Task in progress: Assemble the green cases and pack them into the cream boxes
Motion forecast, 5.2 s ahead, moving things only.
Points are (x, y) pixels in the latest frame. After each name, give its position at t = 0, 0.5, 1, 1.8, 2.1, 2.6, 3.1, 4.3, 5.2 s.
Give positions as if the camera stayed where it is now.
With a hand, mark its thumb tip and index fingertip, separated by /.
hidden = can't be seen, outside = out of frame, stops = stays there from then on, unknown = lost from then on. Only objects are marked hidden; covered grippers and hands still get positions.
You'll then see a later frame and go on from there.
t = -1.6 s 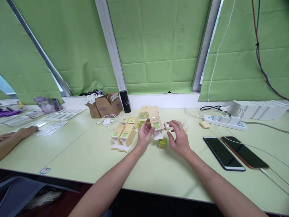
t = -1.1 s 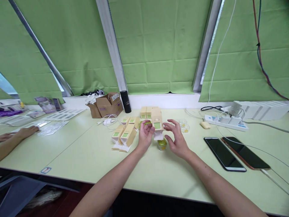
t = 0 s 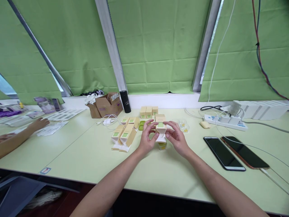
left hand: (160, 133)/(158, 124) (158, 131)/(157, 124) (159, 132)/(158, 125) (166, 145)/(160, 122) (162, 137)/(160, 123) (158, 132)/(157, 125) (157, 131)/(156, 126) (159, 134)/(157, 125) (160, 132)/(156, 126)

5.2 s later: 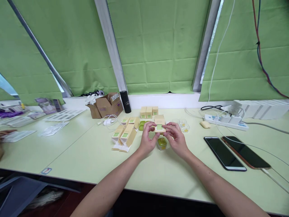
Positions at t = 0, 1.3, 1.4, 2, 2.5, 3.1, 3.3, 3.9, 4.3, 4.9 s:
cream cardboard box with green label: (160, 124) (153, 119) (153, 119) (153, 127) (157, 134) (157, 135) (158, 135) (158, 135) (161, 138) (163, 141)
assembled green and clear case: (162, 144) (162, 144) (162, 144) (164, 140) (167, 137) (166, 137) (167, 138) (170, 135) (173, 123) (167, 128)
left hand: (160, 132)/(156, 126) (155, 128)/(148, 120) (154, 128)/(147, 120) (153, 132)/(150, 124) (156, 138)/(154, 126) (153, 128)/(155, 127) (153, 129)/(154, 126) (151, 135)/(154, 126) (154, 137)/(158, 128) (156, 138)/(160, 129)
right hand: (165, 132)/(163, 127) (162, 142)/(155, 130) (163, 142)/(155, 131) (166, 140)/(165, 139) (168, 137)/(168, 136) (169, 136)/(167, 135) (169, 136)/(167, 135) (171, 136)/(170, 132) (174, 125)/(175, 120) (169, 130)/(167, 122)

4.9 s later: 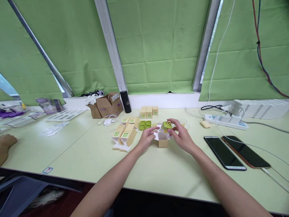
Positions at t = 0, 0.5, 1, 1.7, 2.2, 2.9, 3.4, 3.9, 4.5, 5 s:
assembled green and clear case: (167, 127) (164, 133) (162, 136) (162, 137) stops
right hand: (169, 129)/(167, 122) (165, 135)/(164, 130) (166, 136)/(163, 135) (164, 134)/(163, 136) (164, 135)/(162, 136) (171, 132)/(168, 129) (171, 134)/(168, 129) (170, 134)/(168, 128) (171, 136)/(168, 128) (168, 134)/(167, 128)

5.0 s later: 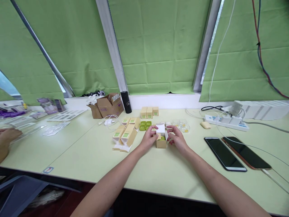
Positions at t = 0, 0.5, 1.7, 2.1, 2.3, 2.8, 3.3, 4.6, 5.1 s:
right hand: (168, 135)/(167, 128) (165, 135)/(166, 129) (164, 136)/(165, 130) (164, 136)/(165, 129) (166, 136)/(165, 130) (165, 139)/(165, 139) (167, 140)/(165, 140) (167, 142)/(166, 143) (171, 137)/(167, 133)

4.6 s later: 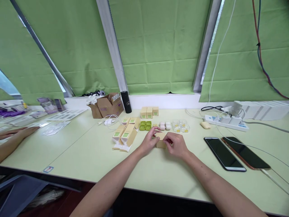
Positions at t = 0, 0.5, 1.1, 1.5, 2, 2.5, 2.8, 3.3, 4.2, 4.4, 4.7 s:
cream cardboard box with green label: (161, 140) (162, 139) (162, 137) (162, 137) (162, 138) (163, 137) (157, 116) (157, 117) (156, 114) stops
left hand: (160, 138)/(161, 131) (158, 133)/(157, 129) (155, 133)/(155, 128) (152, 132)/(153, 129) (161, 137)/(162, 127) (163, 136)/(168, 127) (157, 116)/(161, 108) (155, 117)/(159, 111) (158, 124)/(159, 117) stops
right hand: (167, 142)/(166, 143) (171, 137)/(167, 133) (170, 136)/(167, 129) (172, 138)/(169, 136) (170, 140)/(168, 139) stops

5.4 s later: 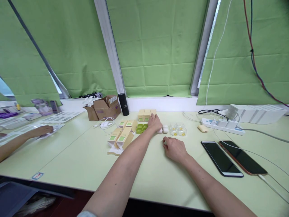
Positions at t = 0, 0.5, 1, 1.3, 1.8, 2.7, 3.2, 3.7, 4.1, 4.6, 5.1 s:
green plastic case shell: hidden hidden hidden (146, 131) (146, 131) (154, 136) (161, 137) (159, 136) stops
left hand: (159, 126)/(157, 117) (159, 123)/(156, 114) (156, 129)/(157, 122) (143, 131)/(147, 129) (144, 135)/(144, 133) (150, 140)/(151, 142) (156, 141)/(158, 139) (156, 142)/(158, 132) (156, 141)/(157, 132) (155, 137)/(155, 131) (155, 136)/(155, 134)
right hand: (166, 145)/(165, 144) (167, 145)/(165, 144) (166, 145)/(165, 144) (167, 145)/(165, 144) (167, 146)/(165, 144) (162, 143)/(161, 136) (163, 141)/(161, 132) (162, 141)/(161, 133) (161, 140)/(162, 131) (161, 138)/(162, 130) (160, 140)/(160, 130)

